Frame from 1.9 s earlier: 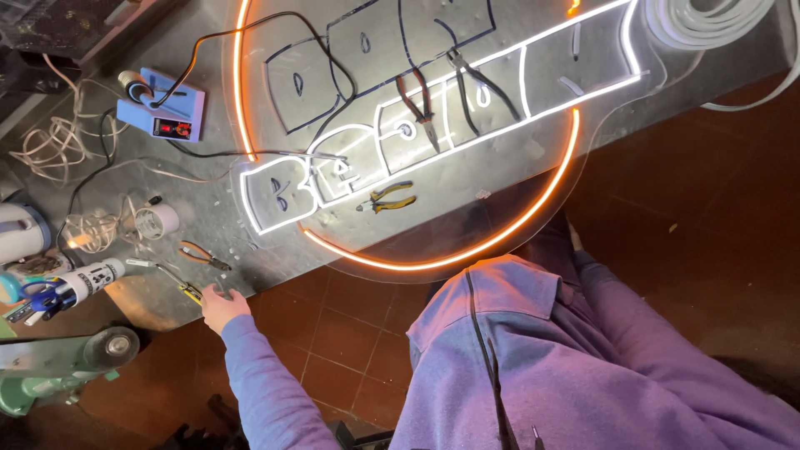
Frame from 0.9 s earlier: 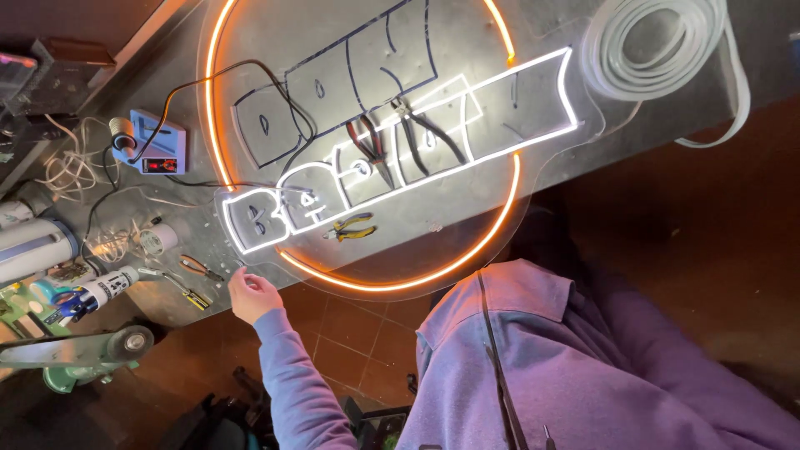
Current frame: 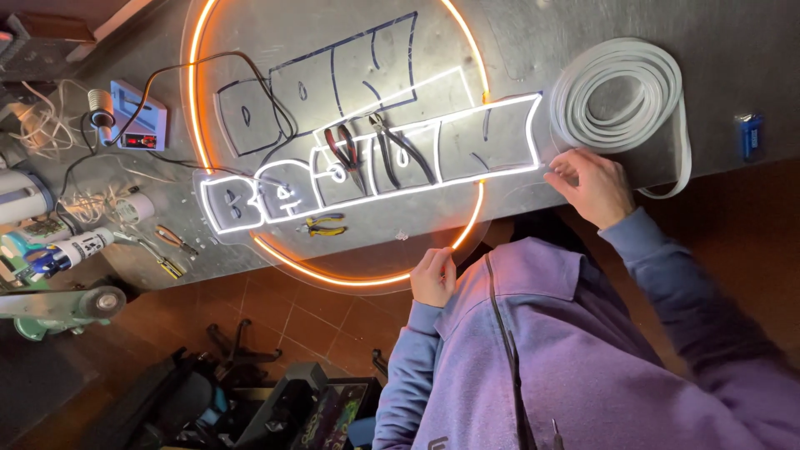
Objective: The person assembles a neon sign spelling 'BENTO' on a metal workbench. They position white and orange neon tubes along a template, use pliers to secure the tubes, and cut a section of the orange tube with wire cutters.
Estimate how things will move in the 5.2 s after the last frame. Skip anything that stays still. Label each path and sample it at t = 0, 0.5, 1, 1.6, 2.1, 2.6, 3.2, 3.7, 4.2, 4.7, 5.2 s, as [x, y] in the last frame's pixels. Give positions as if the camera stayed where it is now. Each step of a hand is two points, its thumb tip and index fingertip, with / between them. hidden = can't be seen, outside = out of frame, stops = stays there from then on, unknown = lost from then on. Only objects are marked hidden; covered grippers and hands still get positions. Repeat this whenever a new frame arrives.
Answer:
yellow and black wire cutters: [321, 225] [321, 225] [321, 225] [321, 225] [321, 225] [321, 225] [321, 225] [321, 225] [312, 223] [333, 249] [327, 260]
short piece of thin wire: hidden hidden hidden [544, 165] [522, 177] [426, 237] [363, 274] [332, 272] [285, 274] [272, 275] [287, 278]
left hand: [450, 257]/[457, 253] [445, 254]/[453, 250] [458, 224]/[465, 217] [503, 178]/[505, 168] [506, 189]/[505, 188] [421, 243]/[422, 241] [361, 279]/[360, 277] [334, 277]/[336, 277] [285, 284]/[298, 296] [273, 284]/[280, 277] [277, 290]/[286, 288]
right hand: [548, 179]/[553, 170] [544, 170]/[546, 164] [541, 165]/[545, 163] [537, 167]/[546, 161] [535, 175]/[552, 178] [435, 235]/[439, 232] [367, 268]/[374, 280] [326, 264]/[332, 267] [305, 244]/[286, 229] [306, 275]/[303, 266] [304, 289]/[306, 271]

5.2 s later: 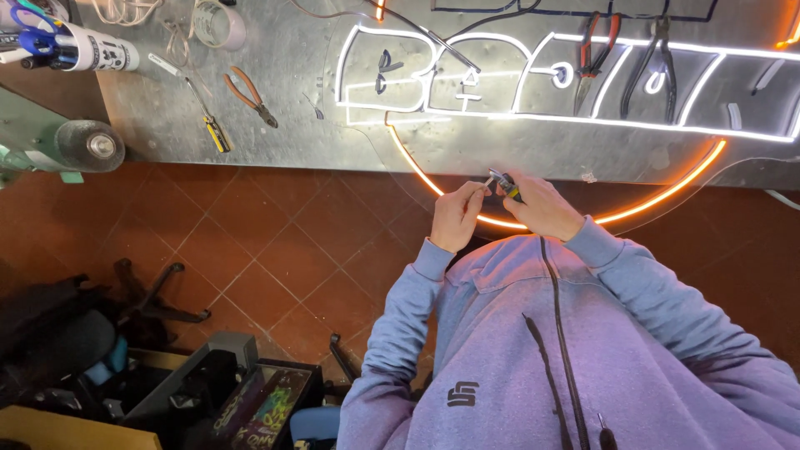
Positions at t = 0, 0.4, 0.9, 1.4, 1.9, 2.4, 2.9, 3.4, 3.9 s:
yellow and black wire cutters: [508, 186] [540, 173] [589, 199] [543, 228] [604, 185] [591, 200] [594, 211] stops
orange-handled cutting pliers: [251, 98] [251, 98] [224, 100] [544, 200] [638, 156] [712, 210] [693, 152] [768, 161] [698, 169]
short piece of thin wire: [488, 184] [505, 171] [556, 190] [524, 242] [587, 173] [597, 161] [595, 175] stops
left hand: [479, 192]/[490, 194] [289, 110]/[264, 109] [242, 118]/[229, 111] [530, 197]/[540, 190] [607, 240]/[603, 173] [619, 216]/[614, 208] [610, 232]/[621, 216] [606, 244]/[625, 227] [606, 240]/[610, 219]
right hand: [506, 205]/[500, 186] [524, 191]/[531, 187] [580, 199]/[592, 191] [537, 233]/[528, 217] [603, 184]/[605, 172] [696, 189]/[710, 204] [683, 186]/[679, 155] [759, 189]/[745, 197] [636, 199]/[685, 176]

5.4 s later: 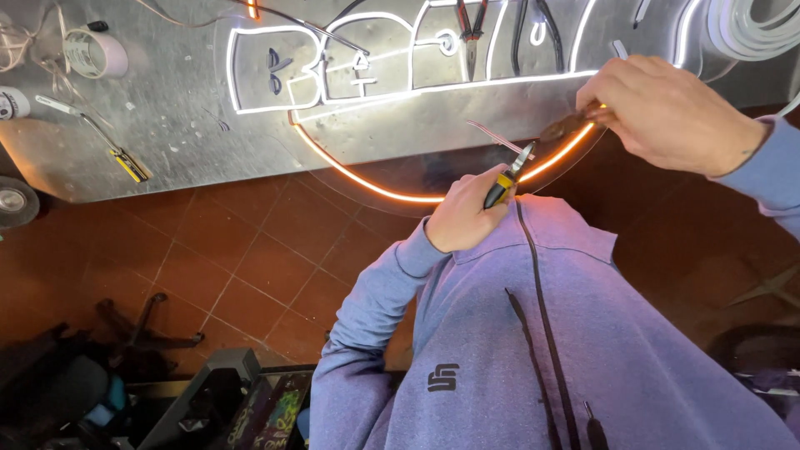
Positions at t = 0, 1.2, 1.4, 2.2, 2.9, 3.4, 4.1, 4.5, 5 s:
yellow and black wire cutters: [508, 179] [511, 198] [513, 208] [525, 212] [533, 209] [537, 198] [522, 212] [525, 180] [526, 169]
orange-handled cutting pliers: [572, 125] [568, 154] [568, 160] [581, 162] [630, 141] [592, 98] [592, 94] [603, 114] [597, 137]
short piece of thin wire: [496, 138] [514, 149] [516, 153] [532, 161] [540, 146] [532, 137] [540, 138] [524, 125] [524, 133]
left hand: [501, 208]/[514, 194] [498, 226]/[523, 217] [497, 232]/[522, 229] [504, 239]/[534, 239] [514, 250]/[555, 232] [538, 220]/[544, 207] [502, 244]/[541, 192] [533, 222]/[537, 200] [524, 201]/[532, 170]
right hand: [606, 112]/[590, 98] [580, 103]/[588, 112] [586, 98]/[600, 117] [602, 90]/[627, 120] [636, 101]/[662, 127] [569, 119]/[547, 116] [553, 119]/[546, 115] [558, 122]/[558, 122] [548, 142]/[553, 140]

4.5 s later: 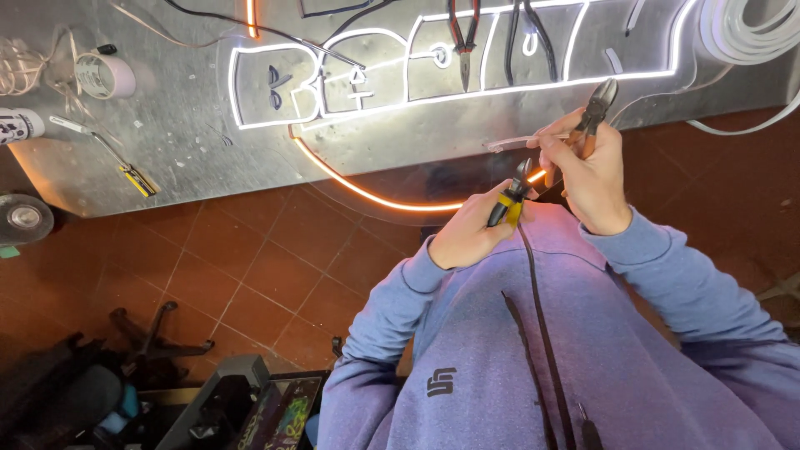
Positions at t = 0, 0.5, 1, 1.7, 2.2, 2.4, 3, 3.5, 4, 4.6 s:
yellow and black wire cutters: [511, 196] [516, 182] [500, 178] [507, 202] [495, 227] [492, 234] [491, 239] [503, 242] [513, 240] [500, 190]
orange-handled cutting pliers: [585, 131] [583, 152] [579, 152] [549, 166] [546, 186] [545, 195] [545, 198] [558, 195] [595, 177] [541, 144]
short piece of thin wire: [510, 143] [510, 150] [498, 155] [506, 162] [497, 169] [498, 177] [498, 180] [513, 186] [542, 182] [480, 147]
left hand: [520, 237]/[523, 215] [512, 215]/[519, 185] [497, 208]/[494, 176] [505, 229]/[524, 205] [489, 249]/[515, 241] [485, 257]/[507, 255] [484, 263]/[511, 256] [487, 265]/[520, 266] [497, 269]/[528, 264] [505, 216]/[505, 196]
right hand: [542, 139]/[542, 139] [534, 158]/[539, 156] [535, 165]/[538, 162] [560, 150]/[558, 148] [577, 137]/[557, 144] [571, 132]/[560, 147] [561, 124]/[573, 144] [575, 129]/[591, 143] [619, 97]/[616, 137] [546, 151]/[535, 143]

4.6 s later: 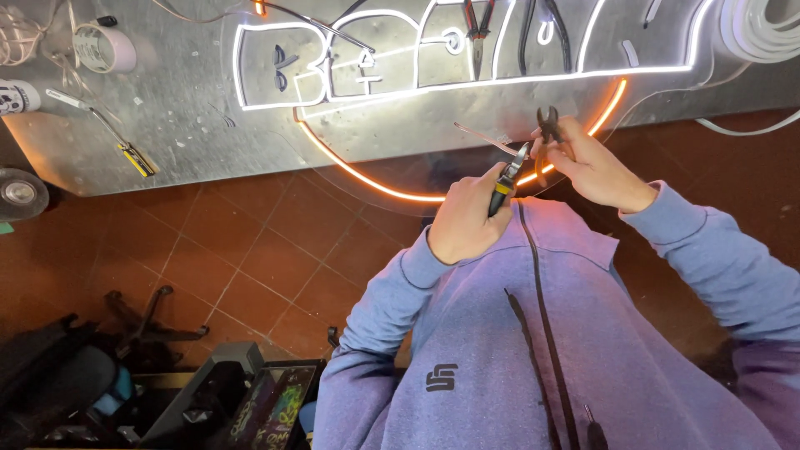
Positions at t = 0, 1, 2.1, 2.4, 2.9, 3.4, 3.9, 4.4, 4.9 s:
yellow and black wire cutters: [505, 183] [481, 168] [370, 155] [370, 155] [370, 155] [375, 145] [482, 140] [573, 126] [568, 144]
orange-handled cutting pliers: [548, 138] [541, 112] stops
short piece of thin wire: [485, 139] [481, 132] [517, 127] [520, 132] [525, 131] [525, 134] [525, 136] [524, 139] [538, 159]
left hand: [507, 210]/[508, 190] [473, 183]/[468, 167] [516, 130]/[519, 123] [516, 130]/[527, 125] [519, 134]/[524, 132] [389, 154]/[373, 140] [485, 164]/[478, 146] [504, 150]/[520, 162] [526, 151]/[543, 161]
right hand: [552, 146]/[541, 138] [487, 146]/[483, 138] [505, 148]/[512, 138] [509, 155]/[514, 149] [532, 144]/[532, 136] [446, 177]/[443, 169] [477, 156]/[460, 126] [549, 128]/[549, 133] [562, 167]/[565, 129]

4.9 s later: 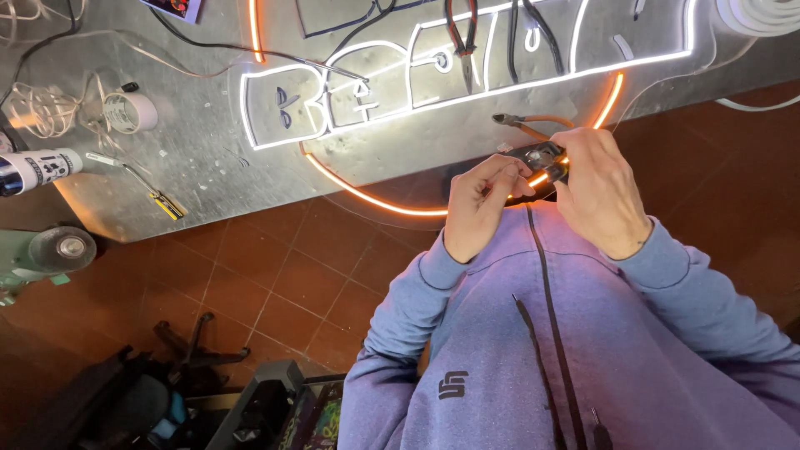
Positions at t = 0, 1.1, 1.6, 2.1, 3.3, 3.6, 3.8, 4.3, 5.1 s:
yellow and black wire cutters: [551, 162] [549, 169] [561, 163] [535, 182] [563, 180] [556, 186] stops
short piece of thin wire: [524, 179] [524, 192] [525, 192] [494, 174] [514, 221] [514, 216] [520, 194] stops
left hand: [511, 172]/[529, 180] [516, 177]/[541, 172] [512, 176]/[528, 182] [484, 151]/[505, 138] [522, 194]/[523, 185] [526, 194]/[524, 187] [524, 195]/[522, 185] stops
right hand: [554, 179]/[551, 143] [563, 171]/[559, 159] [562, 163]/[567, 156] [507, 200]/[505, 189] [581, 193]/[566, 162] [572, 198]/[554, 153] [572, 196]/[551, 151] [572, 198]/[551, 155] [570, 194]/[558, 167]

